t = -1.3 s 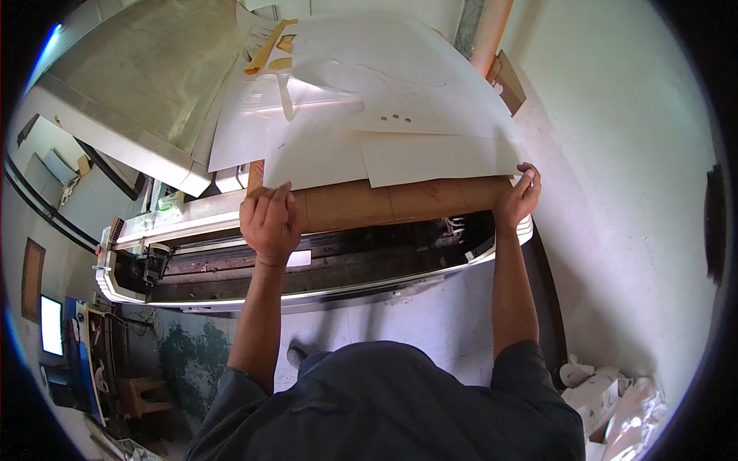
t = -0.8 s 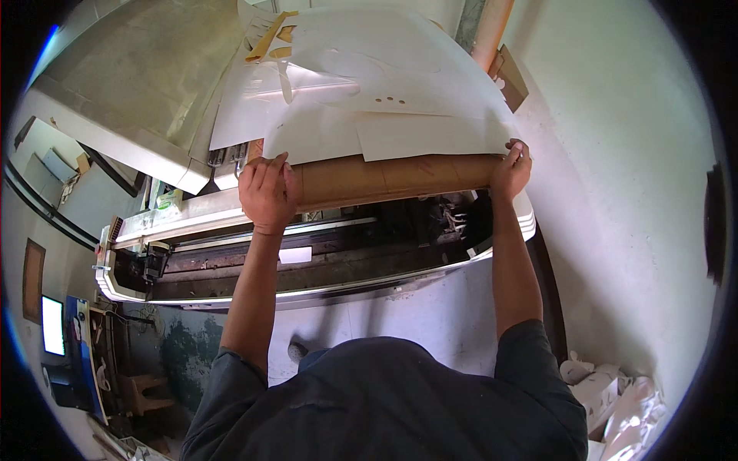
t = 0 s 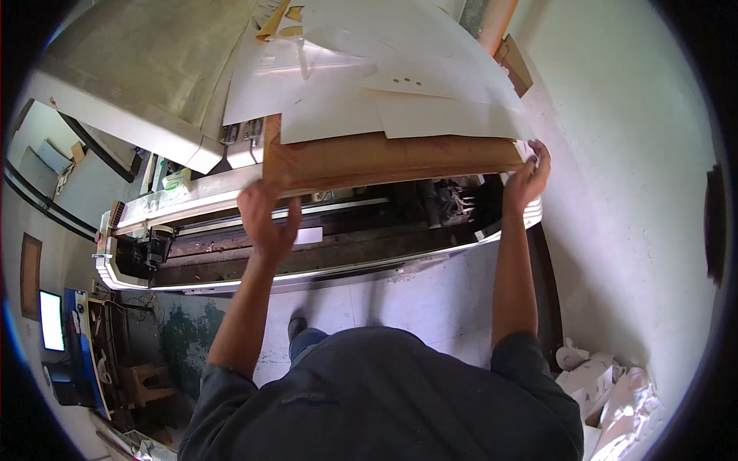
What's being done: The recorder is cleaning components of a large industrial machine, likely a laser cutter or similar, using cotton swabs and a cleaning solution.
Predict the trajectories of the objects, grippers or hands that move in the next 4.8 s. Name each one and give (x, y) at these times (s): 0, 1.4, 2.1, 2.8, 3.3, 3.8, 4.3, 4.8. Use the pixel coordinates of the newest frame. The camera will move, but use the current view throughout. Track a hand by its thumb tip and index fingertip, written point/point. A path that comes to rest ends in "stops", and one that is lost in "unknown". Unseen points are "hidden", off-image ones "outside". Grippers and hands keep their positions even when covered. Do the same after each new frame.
stack of brown-papered acrylic and white sheets: (386, 104) (366, 110) stops
white contact lens case: hidden (156, 209) (217, 244) (377, 284) (382, 261) (391, 256) (405, 252) (406, 243)
white cotton swab: hidden (308, 254) (375, 291) (407, 300) (400, 271) (409, 267) (420, 262) (422, 252)
left hand: (294, 198)/(288, 182) (157, 216)/(153, 201) (212, 254)/(205, 237) (362, 288)/(370, 268) (370, 262)/(381, 244) (379, 257)/(389, 240) (393, 255)/(402, 235) (394, 245)/(403, 227)
right hand: (534, 153)/(536, 142) (300, 266)/(307, 257) (371, 306)/(373, 297) (408, 316)/(416, 307) (409, 290)/(412, 278) (419, 284)/(421, 272) (432, 280)/(435, 267) (438, 273)/(436, 254)

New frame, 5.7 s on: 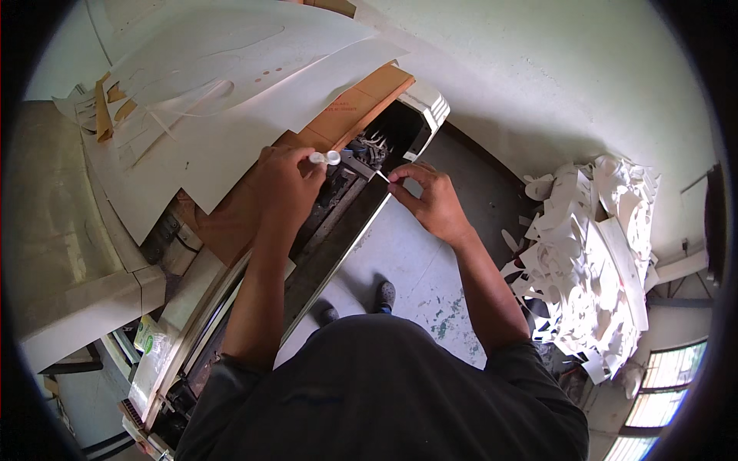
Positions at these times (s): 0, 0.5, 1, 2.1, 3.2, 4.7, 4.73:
white contact lens case: (324, 158) (311, 149) stops
white cotton swab: (383, 176) (494, 219) (459, 210) hidden hidden hidden hidden
left hand: (321, 165)/(311, 153) (307, 161)/(296, 148) (360, 255)/(359, 238) (314, 284)/(313, 273) (316, 285)/(315, 274) (330, 290)/(314, 272) (330, 290)/(315, 271)
right hand: (393, 188)/(394, 178) (492, 224)/(497, 224) (462, 214)/(467, 207) (376, 144)/(366, 138) (380, 156)/(377, 150) (380, 157)/(370, 144) (380, 157)/(369, 144)

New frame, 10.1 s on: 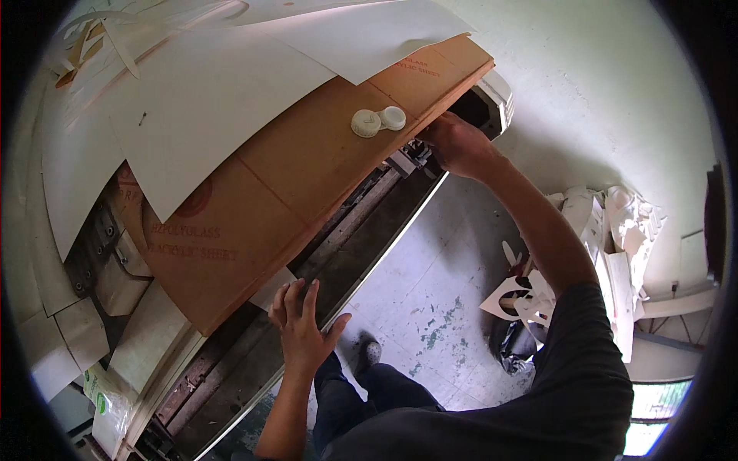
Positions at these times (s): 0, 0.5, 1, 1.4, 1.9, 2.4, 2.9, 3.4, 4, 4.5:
white cotton swab: hidden hidden hidden hidden hidden hidden hidden hidden (423, 135) (503, 171)
right hand: (434, 145)/(413, 136) (434, 143)/(412, 132) (431, 145)/(414, 136) (434, 145)/(417, 140) (426, 138)/(417, 134) (427, 143)/(416, 136) (421, 137)/(409, 119) (428, 144)/(416, 134) (431, 151)/(425, 144) (519, 183)/(509, 169)

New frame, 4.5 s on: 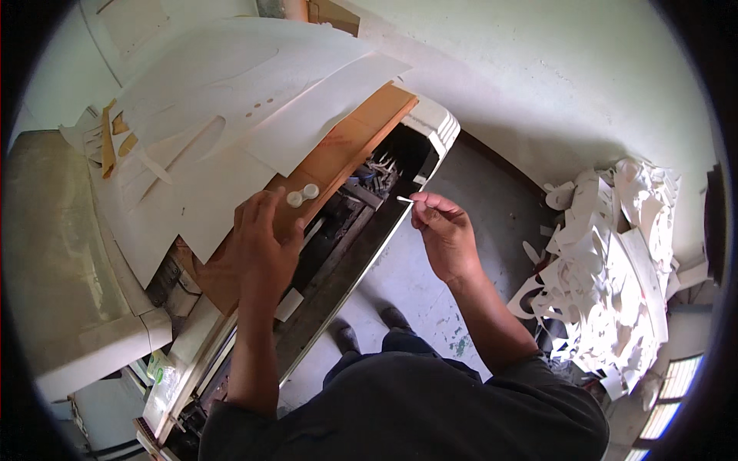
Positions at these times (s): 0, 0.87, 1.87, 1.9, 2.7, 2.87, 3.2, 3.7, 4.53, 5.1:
white contact lens case: (302, 196) (292, 211) (319, 458) outside outside outside outside outside outside outside
white cotton swab: (406, 201) (414, 261) (401, 408) (401, 414) outside outside outside outside hidden hidden
left hand: (294, 221)/(280, 191) (295, 225)/(278, 216) (332, 457)/outside (332, 460)/outside outside outside outside outside outside outside
right hand: (420, 206)/(413, 197) (421, 259)/(413, 259) (406, 393)/(400, 403) (404, 399)/(398, 410) outside outside outside outside (166, 448)/(167, 442) (166, 448)/(167, 442)

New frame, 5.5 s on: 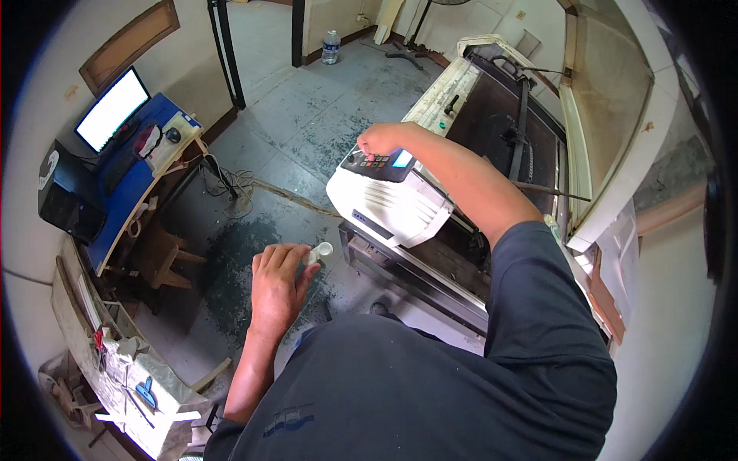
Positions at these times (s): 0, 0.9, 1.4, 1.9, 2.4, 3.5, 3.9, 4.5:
white contact lens case: (319, 251) (419, 284) (507, 324) (511, 352) (500, 350) (518, 221) (506, 203) (519, 208)
white cotton swab: hidden (439, 293) (516, 317) (510, 339) (503, 341) (446, 320) (445, 313) (512, 345)
left hand: (315, 268)/(306, 250) (400, 291)/(399, 275) (489, 330)/(490, 315) (495, 356)/(496, 344) (483, 355)/(484, 341) (512, 220)/(508, 206) (500, 203)/(493, 190) (412, 327)/(411, 316)
right hand: (366, 152)/(366, 155) (448, 303)/(446, 294) (525, 321)/(525, 316) (523, 337)/(518, 337) (517, 340)/(512, 339) (448, 325)/(453, 318) (448, 318)/(452, 309) (521, 343)/(514, 341)

